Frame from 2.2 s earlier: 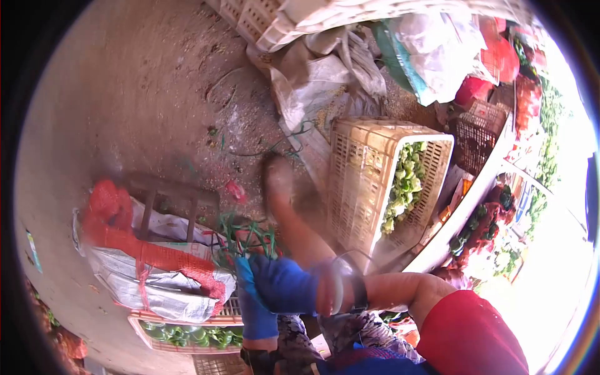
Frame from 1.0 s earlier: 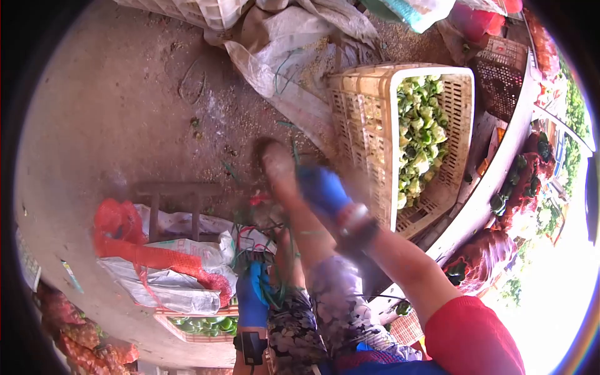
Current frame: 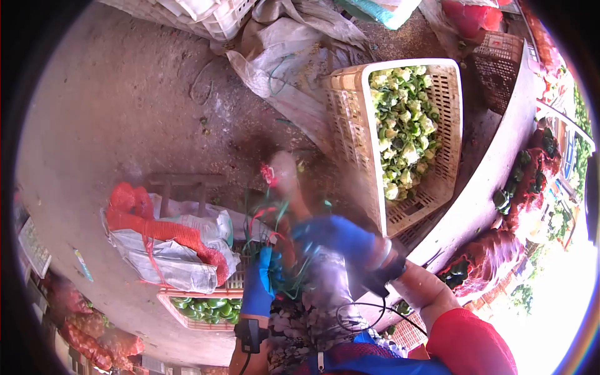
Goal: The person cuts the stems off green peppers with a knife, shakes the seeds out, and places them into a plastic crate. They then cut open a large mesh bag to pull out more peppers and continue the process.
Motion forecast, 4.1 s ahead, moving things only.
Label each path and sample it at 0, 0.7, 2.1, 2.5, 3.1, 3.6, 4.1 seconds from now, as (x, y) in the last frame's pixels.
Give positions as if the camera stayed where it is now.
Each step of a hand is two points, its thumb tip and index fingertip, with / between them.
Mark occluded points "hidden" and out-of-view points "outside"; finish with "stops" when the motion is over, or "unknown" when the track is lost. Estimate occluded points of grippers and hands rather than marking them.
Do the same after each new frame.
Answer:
bundle of green twine: (277, 246) (241, 219) (392, 329) (428, 206) (406, 195) (450, 220) (380, 224)
left hand: (268, 248)/(280, 251) (236, 209)/(235, 200) (382, 306)/(388, 283) (374, 181)/(386, 181) (454, 175)/(448, 202) (449, 226)/(447, 233) (365, 259)/(359, 246)
right hand: (304, 239)/(299, 235) (260, 270)/(249, 242) (414, 269)/(396, 258) (471, 197)/(447, 173) (374, 264)/(395, 187) (492, 255)/(470, 206) (368, 338)/(355, 312)

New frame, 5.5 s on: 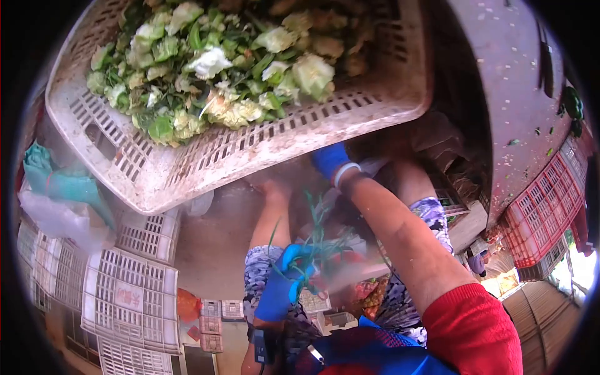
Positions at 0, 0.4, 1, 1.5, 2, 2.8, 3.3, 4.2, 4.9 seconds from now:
bundle of green twine: (319, 248) (317, 251) (376, 345) (345, 313) (306, 273) (222, 274) (271, 275) (558, 309) (576, 276)
left hand: (307, 268)/(307, 251) (303, 272)/(297, 251) (365, 343)/(376, 319) (343, 315)/(340, 296) (291, 265)/(292, 253) (221, 283)/(207, 273) (267, 276)/(258, 269) (551, 260)/(554, 245) (568, 255)/(567, 248)
right hand: (310, 147)/(309, 134) (320, 178)/(317, 172) (375, 326)/(361, 310) (366, 325)/(356, 316) (313, 278)/(305, 267) (213, 249)/(213, 244) (310, 337)/(302, 331) unknown

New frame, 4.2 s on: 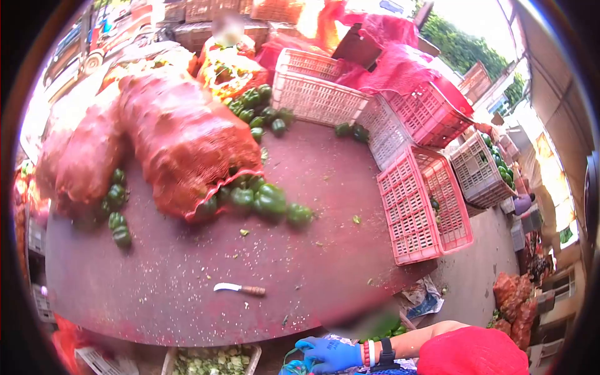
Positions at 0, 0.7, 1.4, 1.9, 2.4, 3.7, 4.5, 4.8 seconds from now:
bundle of green twine: (294, 362) (337, 313) (356, 302) hidden hidden hidden hidden hidden
curved knife with wooden handle: (241, 289) (241, 289) (241, 289) (241, 289) (241, 289) (217, 268) (220, 279) (220, 279)
large green pepper: (270, 201) (270, 201) (270, 201) (270, 201) (270, 201) (281, 225) (322, 276) (333, 285)
left hand: (295, 348)/(297, 340) (349, 299)/(353, 292) (358, 315)/(358, 305) unknown
right hand: (316, 374)/(308, 362) (356, 307)/(357, 304) (375, 313)/(369, 285) unknown

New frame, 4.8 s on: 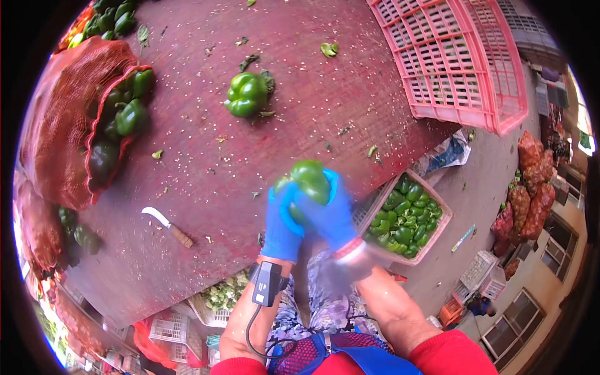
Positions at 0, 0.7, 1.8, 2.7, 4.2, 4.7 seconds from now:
large green pepper: (306, 185) (343, 202) (395, 232) (370, 240) (387, 243) (403, 237)
green pepper half: hidden (406, 194) (426, 229) (385, 228) (373, 226) (377, 233)
left hand: (289, 187)/(290, 179) (311, 190)/(332, 177) (379, 222)/(382, 219) (355, 232)/(356, 230) (371, 229)/(371, 229) (383, 218)/(390, 217)
right hand: (296, 197)/(319, 173) (408, 203)/(401, 188) (420, 237)/(425, 228) (371, 236)/(393, 221) (363, 227)/(367, 221) (388, 253)/(388, 237)

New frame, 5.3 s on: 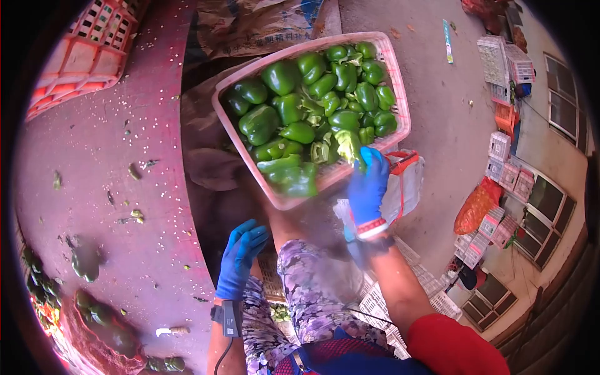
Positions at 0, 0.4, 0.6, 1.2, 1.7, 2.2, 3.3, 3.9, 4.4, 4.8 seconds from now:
large green pepper: (351, 149) (328, 153) (320, 152) (321, 147) (293, 159) (293, 159) (293, 159) (293, 159) (293, 159) hidden
pepper core with stem: hidden hidden hidden hidden hidden hidden (236, 226) (233, 257) (214, 268) (242, 309)
left hand: (245, 235)/(252, 222) (290, 211)/(267, 178) (306, 187)/(294, 151) (313, 172)/(309, 148) (289, 202)/(284, 183) (226, 151)/(215, 143) (229, 252)/(238, 236) (226, 241)/(239, 241) (200, 266)/(211, 257) (245, 306)/(223, 287)
right hand: (355, 168)/(359, 152) (330, 180)/(340, 148) (327, 176)/(339, 143) (324, 158)/(324, 145) (301, 182)/(300, 140) (284, 179)/(283, 146) (235, 243)/(232, 212) (236, 266)/(224, 248) (209, 283)/(209, 262) (225, 288)/(224, 285)

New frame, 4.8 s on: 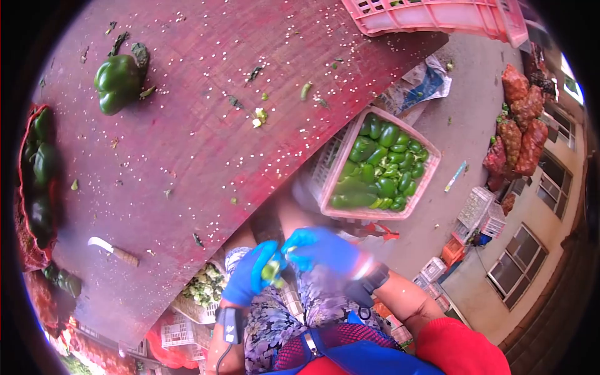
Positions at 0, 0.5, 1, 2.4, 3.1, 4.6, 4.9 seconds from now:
curved knife with wooden handle: (113, 250) (113, 250) (112, 254) (103, 305) stops
small green pepper: (119, 82) (119, 82) (113, 85) (268, 22) stops
left hand: (273, 272)/(270, 243) (190, 306)/(183, 305) (130, 257)/(123, 264) (54, 270)/(45, 289) unknown
right hand: (299, 245)/(292, 242) (363, 181)/(361, 178) (95, 102)/(117, 49) (185, 221)/(177, 190) outside unknown

